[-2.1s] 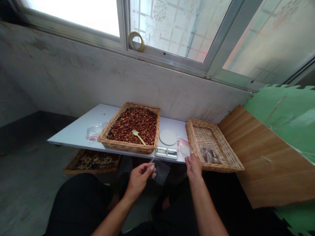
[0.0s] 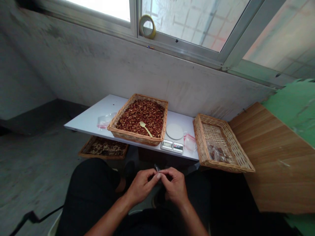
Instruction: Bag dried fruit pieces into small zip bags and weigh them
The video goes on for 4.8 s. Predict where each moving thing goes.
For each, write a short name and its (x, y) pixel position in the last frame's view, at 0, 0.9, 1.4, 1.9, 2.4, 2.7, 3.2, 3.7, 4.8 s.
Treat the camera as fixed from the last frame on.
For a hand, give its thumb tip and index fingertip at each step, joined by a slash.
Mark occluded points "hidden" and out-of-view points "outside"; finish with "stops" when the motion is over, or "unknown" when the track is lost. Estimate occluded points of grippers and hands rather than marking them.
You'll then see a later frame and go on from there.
small clear zip bag: (157, 169) (158, 171) (154, 177) (156, 168) (151, 170) (149, 166) (144, 161) (129, 133) hidden
left hand: (160, 175)/(159, 183) (152, 172)/(153, 171) (150, 175)/(153, 171) (155, 180)/(152, 160) (147, 166)/(146, 164) (144, 165)/(143, 156) (148, 169)/(153, 155) (135, 136)/(135, 127) unknown
right hand: (161, 174)/(159, 174) (162, 180)/(157, 173) (158, 186)/(156, 181) (160, 174)/(159, 174) (157, 177)/(155, 175) (157, 170)/(154, 173) (146, 168)/(144, 170) (147, 136)/(145, 131) (149, 128)/(147, 130)

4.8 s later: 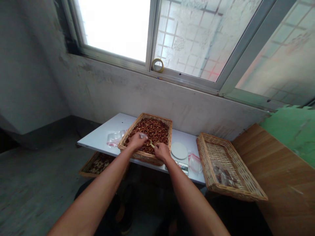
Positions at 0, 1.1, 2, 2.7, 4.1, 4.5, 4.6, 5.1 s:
pale yellow plastic spoon: (152, 144) (148, 139) (147, 133) (154, 141) (149, 141) (149, 139) (150, 136) (144, 134)
right hand: (156, 147)/(154, 149) (153, 141)/(150, 143) (153, 137)/(153, 138) (159, 143)/(157, 146) (154, 143)/(151, 146) (155, 141)/(152, 144) (156, 140)/(153, 143) (151, 137)/(149, 138)

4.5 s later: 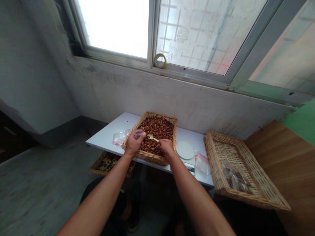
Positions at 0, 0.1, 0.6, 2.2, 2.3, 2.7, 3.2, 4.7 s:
small clear zip bag: (139, 135) (140, 135) (142, 137) hidden hidden (228, 174) stops
pale yellow plastic spoon: (154, 138) (154, 136) (147, 134) (161, 148) stops
left hand: (145, 134)/(142, 131) (146, 134)/(143, 131) (149, 136)/(145, 133) (151, 141)/(149, 136) (151, 141)/(150, 136) stops
right hand: (159, 141)/(156, 144) (160, 139)/(157, 143) (154, 137)/(152, 138) unknown

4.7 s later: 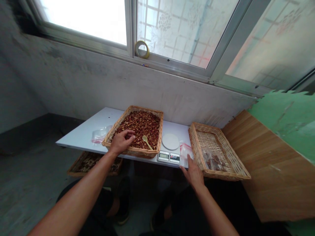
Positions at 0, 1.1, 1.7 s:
right hand: (183, 166)/(188, 155) (191, 165)/(189, 164) (188, 159)/(186, 158)

